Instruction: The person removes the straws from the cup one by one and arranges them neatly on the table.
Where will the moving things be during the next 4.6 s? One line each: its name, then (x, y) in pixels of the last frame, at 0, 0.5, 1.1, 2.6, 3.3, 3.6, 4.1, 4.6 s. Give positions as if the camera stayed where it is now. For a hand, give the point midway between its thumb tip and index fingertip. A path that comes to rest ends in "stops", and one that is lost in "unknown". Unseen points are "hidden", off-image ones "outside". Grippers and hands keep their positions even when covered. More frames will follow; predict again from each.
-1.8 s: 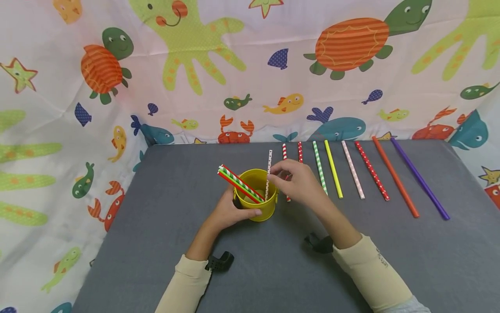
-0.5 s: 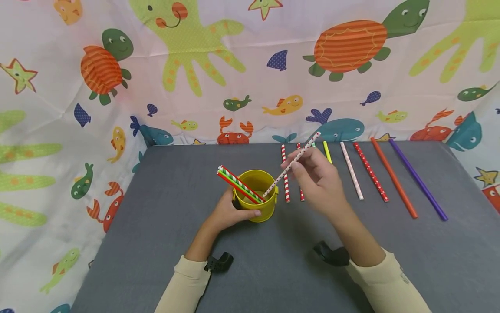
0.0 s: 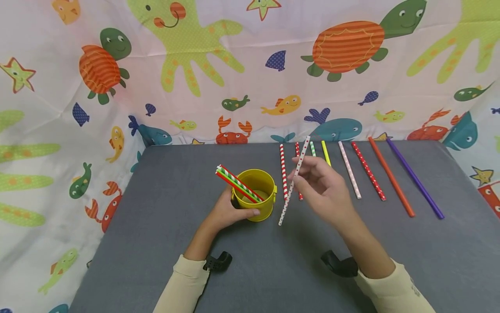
white straw with small dots: (295, 180) (295, 205) (294, 234) (293, 250) stops
right hand: (294, 171) (293, 192) (290, 222) (278, 212) (245, 192) stops

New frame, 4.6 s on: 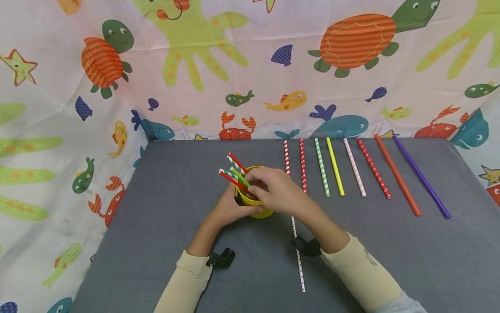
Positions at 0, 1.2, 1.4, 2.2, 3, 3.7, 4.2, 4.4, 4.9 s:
solid lime green straw: (242, 179) (293, 190) (295, 200) (310, 245) (310, 250) stops
light green and white striped straw: (237, 166) (237, 166) (237, 166) (237, 166) (237, 166) (237, 166) (237, 166) (237, 166) (239, 183)
right hand: (249, 188) (291, 175) (291, 191) (303, 235) (304, 238) (294, 209) (266, 185) (255, 182) (251, 185)

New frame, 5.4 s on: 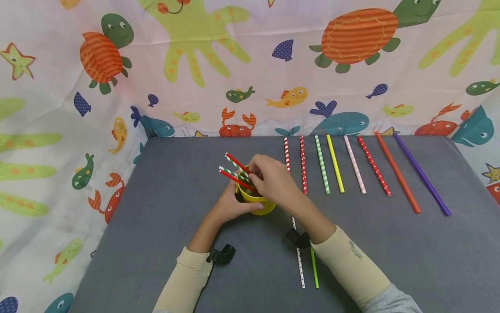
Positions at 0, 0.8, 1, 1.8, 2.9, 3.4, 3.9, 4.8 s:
light green and white striped straw: (240, 170) (240, 171) (248, 164) (299, 151) (313, 203) (326, 227) (333, 237) (335, 240)
right hand: (252, 176) (249, 180) (251, 177) (289, 157) (309, 197) (320, 217) (326, 228) (324, 225)

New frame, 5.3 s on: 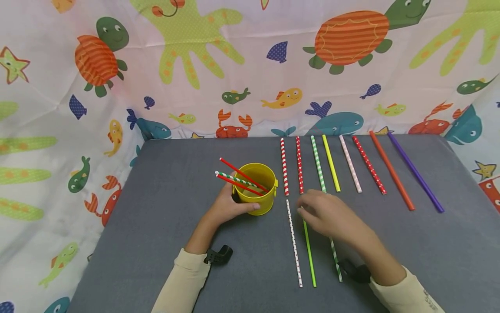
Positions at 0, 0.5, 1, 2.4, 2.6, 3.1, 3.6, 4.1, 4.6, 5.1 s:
dark green and white striped straw: (237, 180) (237, 180) (237, 180) (239, 170) (245, 167) (264, 165) (288, 163) (307, 177) (316, 190) (327, 210)
right hand: (299, 209) (266, 189) (248, 185) (247, 179) (250, 175) (266, 170) (289, 169) (308, 173) (313, 187) (323, 200)

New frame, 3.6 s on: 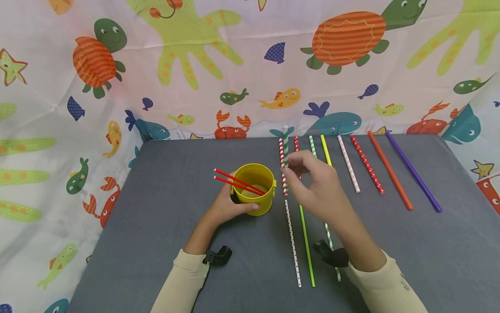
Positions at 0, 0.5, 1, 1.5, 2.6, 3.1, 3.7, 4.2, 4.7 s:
dark green and white striped straw: (286, 163) (305, 178) (313, 191) (326, 210) (350, 233) (353, 238) (353, 238) (352, 238) (340, 208)
right hand: (287, 169) (306, 173) (311, 187) (321, 200) (342, 225) (344, 229) (343, 230) (342, 230) (319, 218)

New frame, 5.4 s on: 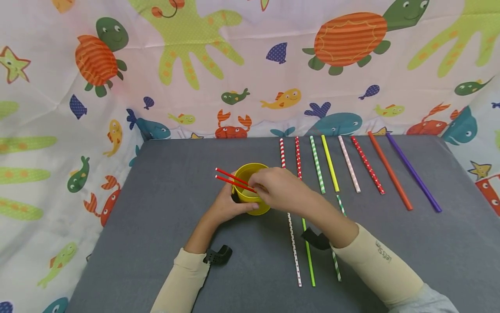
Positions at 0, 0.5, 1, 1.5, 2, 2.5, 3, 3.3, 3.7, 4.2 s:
solid thin red straw: (237, 185) (235, 184) (234, 181) (240, 177) (249, 174) (268, 175) (300, 170) (307, 178) (321, 189) (338, 204)
right hand: (255, 190) (248, 190) (248, 189) (249, 187) (253, 183) (266, 182) (292, 181) (306, 185) (321, 193) (337, 199)

